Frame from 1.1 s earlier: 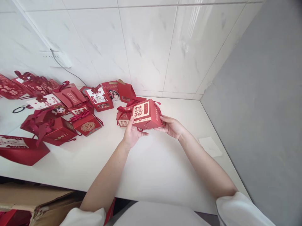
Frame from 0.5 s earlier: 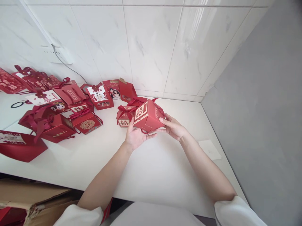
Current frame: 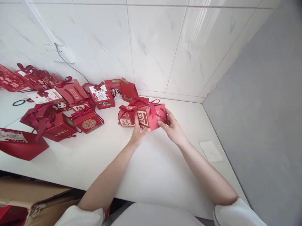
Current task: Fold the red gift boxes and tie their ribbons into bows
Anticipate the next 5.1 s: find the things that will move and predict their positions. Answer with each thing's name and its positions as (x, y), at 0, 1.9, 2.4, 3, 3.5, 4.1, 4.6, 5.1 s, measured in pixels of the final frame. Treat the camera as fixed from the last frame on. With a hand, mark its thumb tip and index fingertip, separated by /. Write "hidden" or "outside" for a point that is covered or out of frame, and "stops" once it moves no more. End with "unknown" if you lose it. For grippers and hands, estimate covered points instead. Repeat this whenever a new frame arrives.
large red gift box with bow and cream label: (151, 116) (141, 139) stops
small red box with round gold emblem: (140, 102) (141, 106) (152, 113) (170, 109) stops
small red box with cream label: (126, 117) (126, 117) (126, 117) (159, 104) (170, 100) stops
small red box with round gold emblem: (88, 121) (88, 121) (93, 119) (139, 106) (141, 104) stops
white tissue: (211, 151) (211, 151) (211, 151) (211, 151) (208, 145) hidden hidden hidden
left hand: (148, 125)/(140, 109) (66, 118)/(65, 115) (89, 117)/(88, 115) (133, 105)/(132, 103) (134, 106)/(134, 106) stops
right hand: (157, 122)/(162, 107) (143, 111)/(150, 96) (153, 117)/(157, 101) (172, 120)/(180, 111) (197, 148)/(209, 142) (197, 127)/(202, 121) (194, 134)/(200, 126) (193, 133)/(196, 126)

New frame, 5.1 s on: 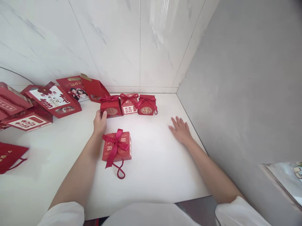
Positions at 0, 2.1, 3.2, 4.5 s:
small red box with round gold emblem: (147, 105) (147, 97) stops
small red box with round gold emblem: (111, 107) (117, 95) stops
small red box with round gold emblem: (10, 156) hidden (84, 121) (81, 120)
white tissue: hidden (180, 124) (202, 158) hidden
right hand: (170, 127)/(172, 119) (147, 107)/(148, 98) (187, 163)/(190, 149) (163, 129)/(165, 117)

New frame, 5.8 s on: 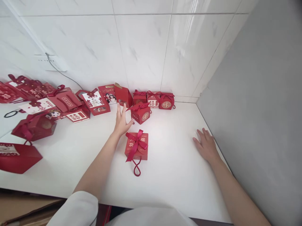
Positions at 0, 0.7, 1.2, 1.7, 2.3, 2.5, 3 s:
large red gift box with bow and cream label: (137, 146) (137, 146) (137, 146) (137, 146) (138, 141) (140, 139) (139, 134)
red triangular gift box with white illustrated card: (18, 158) (79, 124) (103, 111) (116, 104) stops
right hand: (195, 138)/(198, 131) (200, 137)/(204, 129) (201, 136)/(204, 129) unknown

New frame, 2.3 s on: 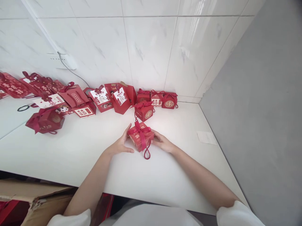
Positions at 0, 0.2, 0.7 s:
large red gift box with bow and cream label: (141, 136) (143, 135) (142, 130)
left hand: (135, 151)/(133, 124) (141, 147)/(138, 126) (133, 128)/(144, 131)
right hand: (150, 142)/(147, 129) (154, 135)/(149, 128) (158, 129)/(153, 130)

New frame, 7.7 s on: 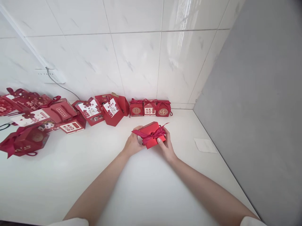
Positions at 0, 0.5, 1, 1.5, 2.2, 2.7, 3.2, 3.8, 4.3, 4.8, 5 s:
small red box with round gold emblem: (152, 135) (155, 142) (150, 145) (146, 124) stops
red triangular gift box with white illustrated card: (112, 111) (112, 111) (112, 111) (113, 112) (137, 128) (151, 129) (149, 133) (150, 140) (150, 139) (152, 137) (155, 140)
left hand: (148, 144)/(142, 127) (133, 132)/(140, 138) (145, 142)/(146, 133) (126, 124)/(116, 118) (128, 131)/(131, 127) (139, 136)/(143, 128) (145, 140)/(143, 131) (152, 147)/(149, 140) (152, 147)/(151, 136) (144, 139)/(146, 134) (147, 143)/(149, 136)
right hand: (158, 139)/(163, 127) (172, 134)/(168, 128) (163, 136)/(165, 133) (162, 137)/(164, 133) (154, 145)/(155, 133) (157, 141)/(157, 129) (158, 141)/(167, 128) (147, 138)/(146, 125) (148, 137)/(145, 127) (169, 128)/(168, 127) (167, 129)/(165, 125)

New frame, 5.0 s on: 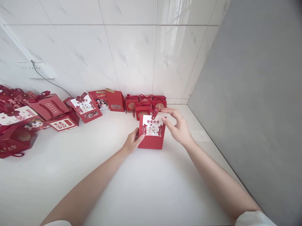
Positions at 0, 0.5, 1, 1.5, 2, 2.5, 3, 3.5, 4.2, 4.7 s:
red triangular gift box with white illustrated card: (152, 131) (154, 135) (145, 124) (146, 123) (146, 124) (146, 123) (143, 128) (140, 126) (149, 125) (148, 126)
left hand: (144, 135)/(146, 129) (148, 139)/(149, 133) (136, 128)/(139, 123) (137, 127)/(139, 120) (137, 128)/(139, 120) (137, 128)/(138, 121) (144, 136)/(139, 122) (139, 131)/(142, 123) (146, 141)/(143, 123) (147, 143)/(143, 123)
right hand: (164, 117)/(161, 114) (160, 122)/(154, 118) (154, 129)/(155, 120) (156, 127)/(154, 120) (155, 128)/(153, 120) (154, 128)/(154, 120) (147, 139)/(146, 126) (146, 143)/(151, 121) (150, 135)/(149, 123) (150, 136)/(150, 123)

